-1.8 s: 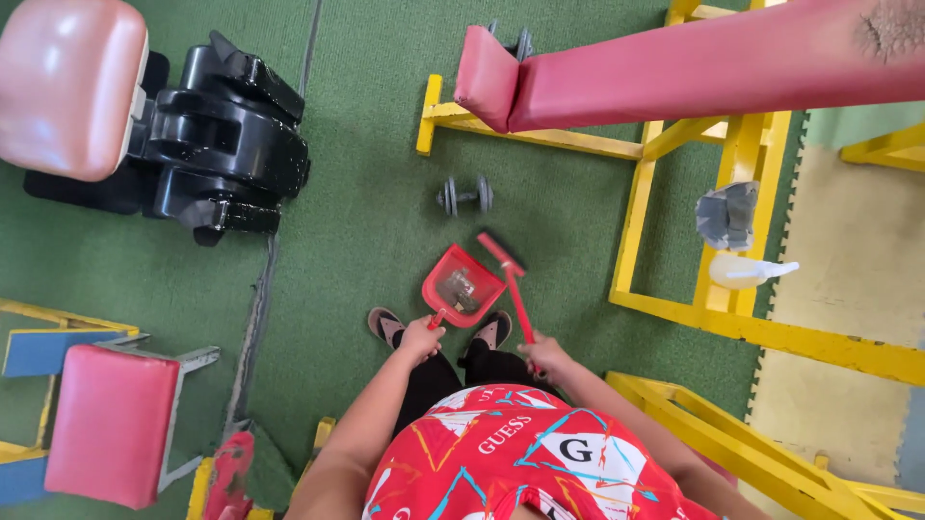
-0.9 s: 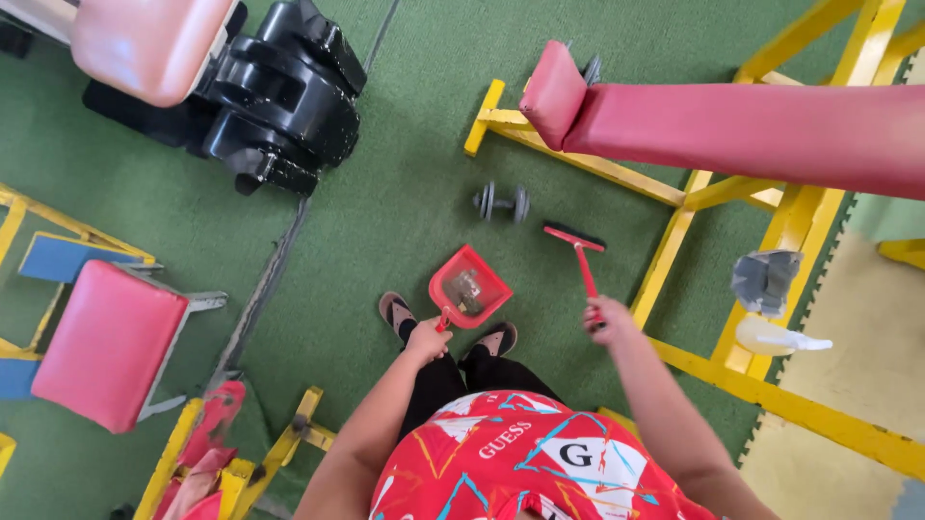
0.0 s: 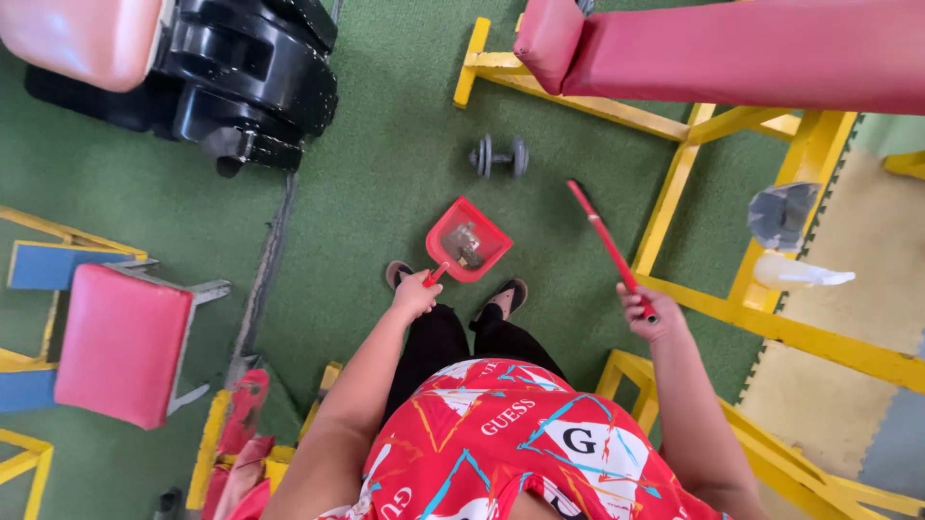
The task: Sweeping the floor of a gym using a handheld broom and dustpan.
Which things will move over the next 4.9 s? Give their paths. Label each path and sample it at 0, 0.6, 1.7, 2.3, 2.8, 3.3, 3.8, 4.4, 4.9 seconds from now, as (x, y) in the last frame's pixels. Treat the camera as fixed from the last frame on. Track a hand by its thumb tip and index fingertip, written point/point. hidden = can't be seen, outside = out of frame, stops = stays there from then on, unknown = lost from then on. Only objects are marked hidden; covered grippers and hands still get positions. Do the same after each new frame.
red dustpan: (467, 241) (410, 231) (333, 225) (299, 219) (300, 204) (290, 155) (280, 147) (252, 184) (256, 197)
red broom with black bristles: (610, 246) (464, 268) (395, 248) (386, 120) (358, 173) outside (348, 124) (363, 104) (315, 238)
left hand: (440, 287)/(434, 273) (390, 270)/(396, 260) (308, 275)/(304, 256) (281, 283)/(282, 273) (295, 266)/(290, 261) (269, 232)/(261, 227) (255, 206)/(252, 199) (212, 248)/(211, 231) (209, 240)/(217, 225)
right hand: (636, 285)/(625, 285) (469, 305)/(470, 312) (406, 277)/(411, 284) (408, 153)/(410, 148) (388, 203)/(381, 195) (399, 13)/(403, 12) (379, 168)/(376, 155) (376, 151)/(378, 144) (347, 272)/(350, 273)

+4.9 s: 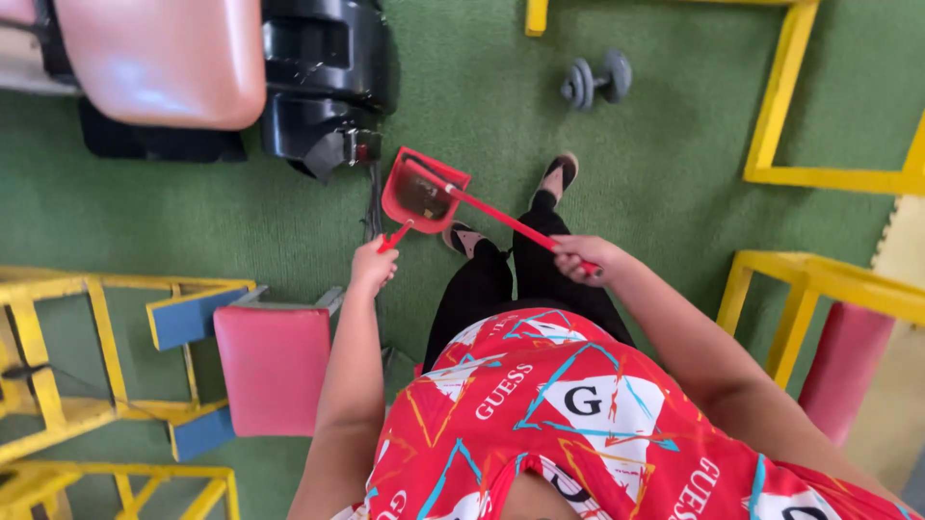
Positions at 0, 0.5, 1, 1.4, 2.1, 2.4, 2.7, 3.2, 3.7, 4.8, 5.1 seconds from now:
red dustpan: (422, 194) (494, 188) (556, 215) (577, 222) (610, 237) (604, 234) (598, 241) (589, 237) (561, 239) (532, 218) (531, 212)
red broom with black bristles: (506, 220) (701, 239) (615, 256) (677, 285) (665, 283) (692, 290) (766, 297) (619, 295) (719, 321) (673, 299) (564, 262)
left hand: (396, 252)/(391, 234) (431, 252)/(426, 225) (509, 253)/(507, 228) (516, 262)/(515, 232) (565, 267)/(561, 248) (552, 260)/(542, 260) (544, 268)/(539, 276) (547, 263)/(537, 275) (502, 252)/(489, 256) (479, 238)/(477, 234) (488, 239)/(473, 247)
right hand: (555, 246)/(554, 245) (709, 269)/(708, 274) (614, 295)/(619, 299) (710, 329)/(714, 338) (654, 317)/(656, 323) (719, 331)/(722, 337) (745, 320)/(746, 330) (608, 337)/(611, 326) (689, 344)/(691, 349) (627, 310)/(635, 314) (534, 299)/(543, 300)

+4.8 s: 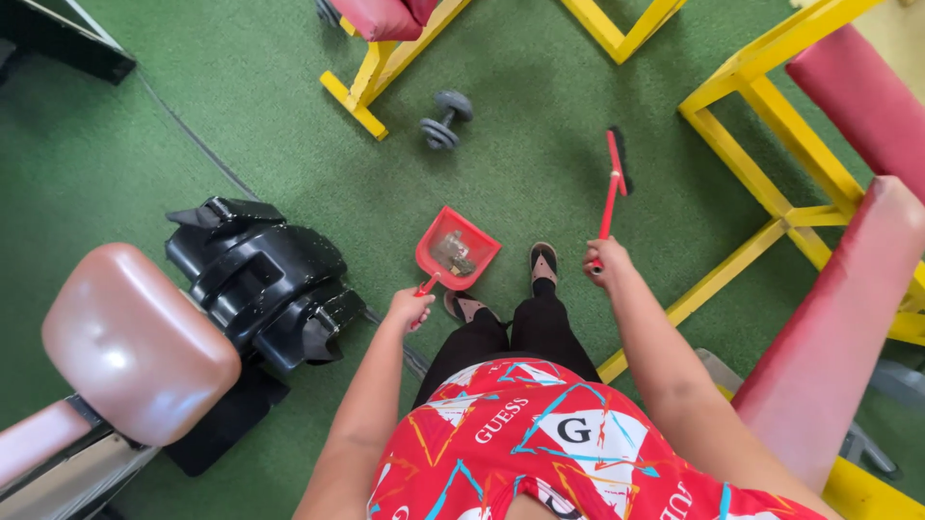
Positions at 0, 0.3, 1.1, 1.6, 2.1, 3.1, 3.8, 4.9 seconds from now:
red dustpan: (455, 250) (451, 247) (473, 185) (495, 148) (477, 156) (386, 223) (334, 258) (293, 214)
red broom with black bristles: (610, 202) (509, 254) (658, 105) (564, 141) (589, 15) (574, 127) (345, 245) (187, 46)
left hand: (433, 297)/(431, 296) (440, 292)/(437, 307) (456, 251)/(456, 257) (491, 206)/(488, 215) (481, 220)/(481, 227) (393, 286)/(393, 293) (353, 304)/(358, 310) (345, 271)/(349, 273)
right hand: (588, 242)/(597, 238) (516, 300)/(523, 295) (668, 133)/(665, 135) (605, 166)/(604, 168) (608, 59)/(613, 49) (593, 142)/(600, 143) (389, 246)/(389, 242) (228, 68)/(224, 61)

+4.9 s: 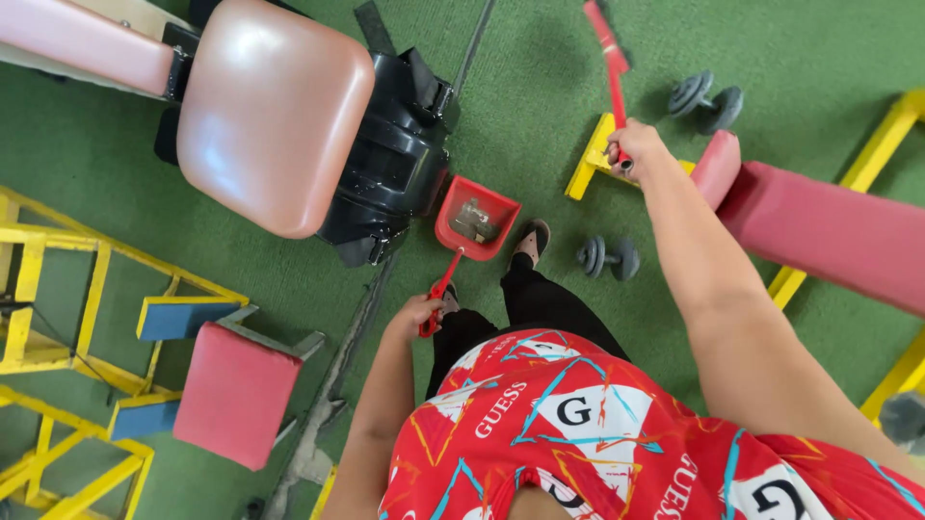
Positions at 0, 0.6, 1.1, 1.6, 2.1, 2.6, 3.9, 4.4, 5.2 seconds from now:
red dustpan: (476, 221) (480, 216) (485, 201) (492, 192) (541, 85) outside outside outside outside
red broom with black bristles: (617, 90) (543, 204) (590, 68) (553, 194) (629, 103) (688, 4) outside outside outside
left hand: (443, 302)/(442, 303) (463, 288)/(460, 290) (477, 274)/(474, 278) (488, 251)/(486, 257) (517, 163)/(514, 168) (539, 32)/(536, 34) outside outside outside
right hand: (607, 138)/(613, 132) (581, 238)/(581, 227) (593, 119)/(598, 101) (584, 223)/(576, 204) (638, 179)/(642, 148) (694, 55)/(700, 58) outside outside outside

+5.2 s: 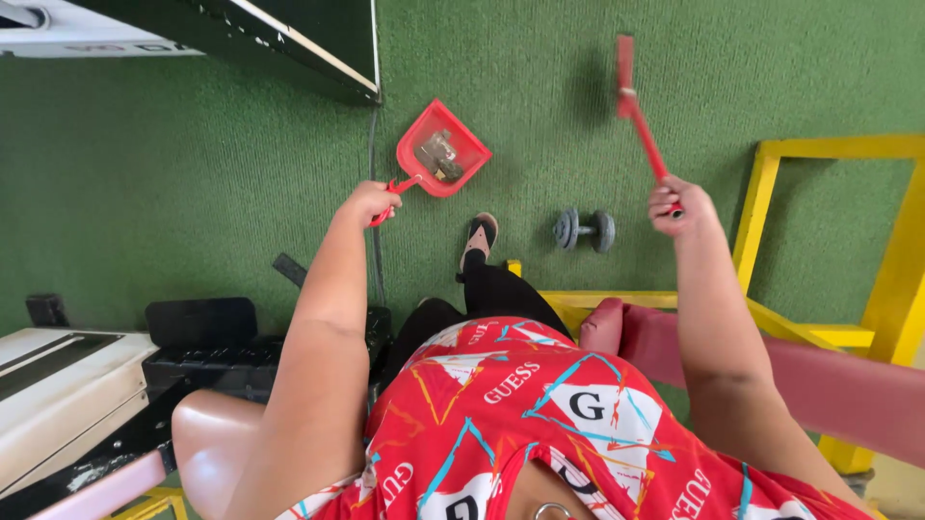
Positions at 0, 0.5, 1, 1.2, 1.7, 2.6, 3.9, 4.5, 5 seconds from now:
red dustpan: (441, 152) (463, 122) (464, 59) (471, 12) outside outside outside outside outside
red broom with black bristles: (643, 133) (537, 130) (632, 94) (731, 90) (542, 26) (856, 21) outside outside outside
left hand: (400, 204)/(398, 201) (433, 169)/(430, 168) (418, 100)/(418, 99) (414, 55)/(413, 55) outside outside outside outside outside
right hand: (661, 175)/(661, 176) (532, 177)/(537, 174) (659, 149)/(659, 149) (728, 126)/(729, 135) (515, 81)/(523, 76) (843, 42)/(846, 49) (820, 0)/(826, 4) outside outside

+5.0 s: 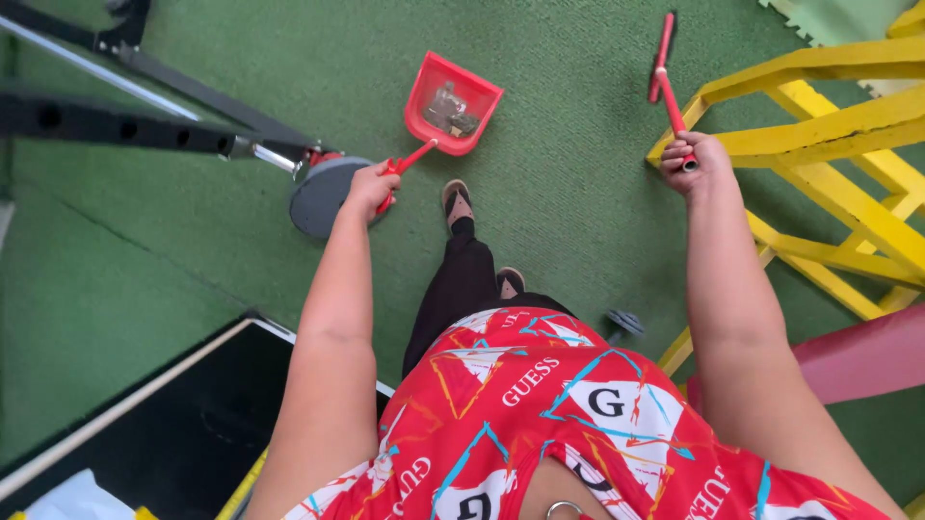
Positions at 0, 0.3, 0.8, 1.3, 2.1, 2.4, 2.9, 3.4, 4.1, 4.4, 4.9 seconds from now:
red dustpan: (451, 107) (430, 103) (426, 86) (453, 4) outside outside outside outside outside outside outside
red broom with black bristles: (671, 101) (558, 117) (527, 85) (687, 27) outside outside outside outside outside outside outside
left hand: (398, 183)/(397, 160) (391, 150)/(394, 139) (355, 118)/(361, 116) (396, 63)/(399, 45) outside outside outside outside outside outside outside
right hand: (677, 130)/(684, 136) (547, 144)/(550, 144) (558, 126)/(554, 120) (674, 47)/(679, 51) outside outside outside outside outside outside outside

